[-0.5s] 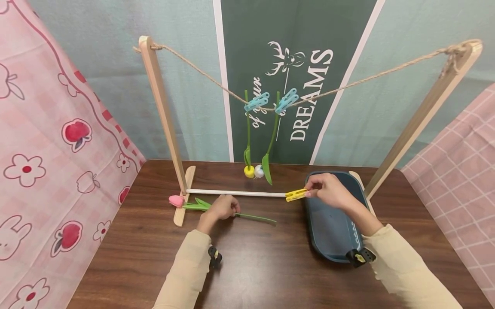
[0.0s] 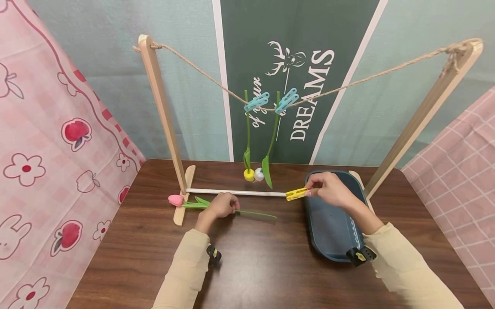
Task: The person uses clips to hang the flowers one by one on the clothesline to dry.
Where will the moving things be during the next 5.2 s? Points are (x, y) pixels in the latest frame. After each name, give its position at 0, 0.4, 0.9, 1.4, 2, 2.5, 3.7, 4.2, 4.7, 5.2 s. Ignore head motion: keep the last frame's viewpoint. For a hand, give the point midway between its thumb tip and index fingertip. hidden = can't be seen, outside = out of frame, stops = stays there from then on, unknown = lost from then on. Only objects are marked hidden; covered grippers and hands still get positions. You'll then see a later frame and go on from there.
pink tulip with green stem: (218, 209) (217, 206) (216, 202) (216, 199) (222, 191) (230, 187) (235, 185) (238, 183) (241, 181) (248, 178)
yellow clothespin: (297, 194) (298, 194) (299, 195) (300, 195) (300, 195) (302, 195) (303, 194) (305, 194) stops
left hand: (239, 212) (238, 209) (236, 205) (236, 200) (241, 190) (244, 184) (247, 180) (248, 179) (252, 175) (259, 172)
right hand: (314, 195) (315, 195) (316, 195) (317, 195) (318, 196) (320, 196) (320, 195) (323, 195) stops

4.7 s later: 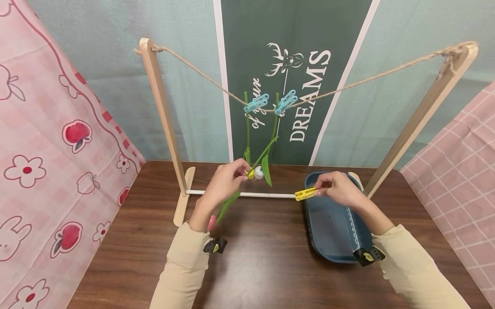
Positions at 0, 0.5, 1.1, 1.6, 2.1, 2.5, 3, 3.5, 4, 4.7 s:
pink tulip with green stem: (241, 181) (248, 178) (256, 174) (259, 170) (265, 165) (267, 162) (272, 159) (274, 158) (278, 156) (280, 155)
left hand: (251, 176) (259, 173) (267, 166) (271, 162) (277, 155) (281, 150) (284, 147) (287, 145) (288, 143) (290, 142)

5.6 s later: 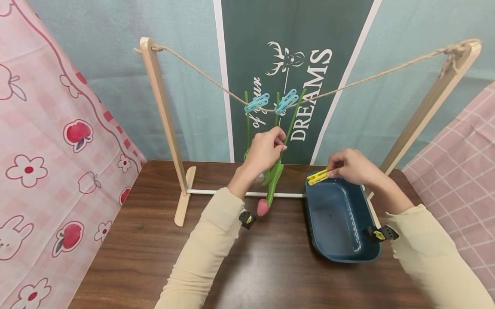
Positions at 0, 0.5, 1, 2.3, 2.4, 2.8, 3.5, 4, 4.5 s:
yellow clothespin: (318, 177) (320, 164) (320, 153) (322, 131) (322, 129) (320, 123) (320, 108) (318, 98) (320, 91)
right hand: (336, 175) (339, 162) (340, 150) (343, 125) (343, 124) (341, 118) (339, 101) (339, 91) (342, 84)

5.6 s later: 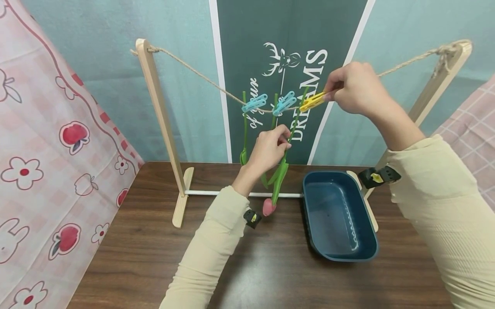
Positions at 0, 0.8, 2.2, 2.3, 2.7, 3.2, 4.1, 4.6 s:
right hand: (335, 92) (330, 98) stops

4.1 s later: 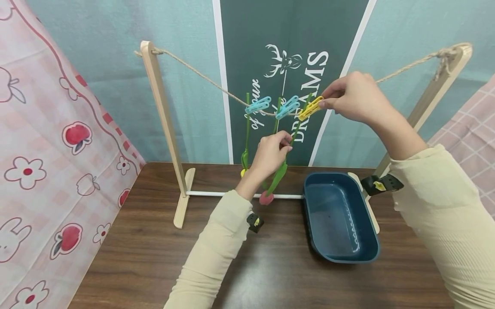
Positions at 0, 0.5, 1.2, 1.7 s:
right hand: (327, 100) (329, 100) (331, 111) (329, 120)

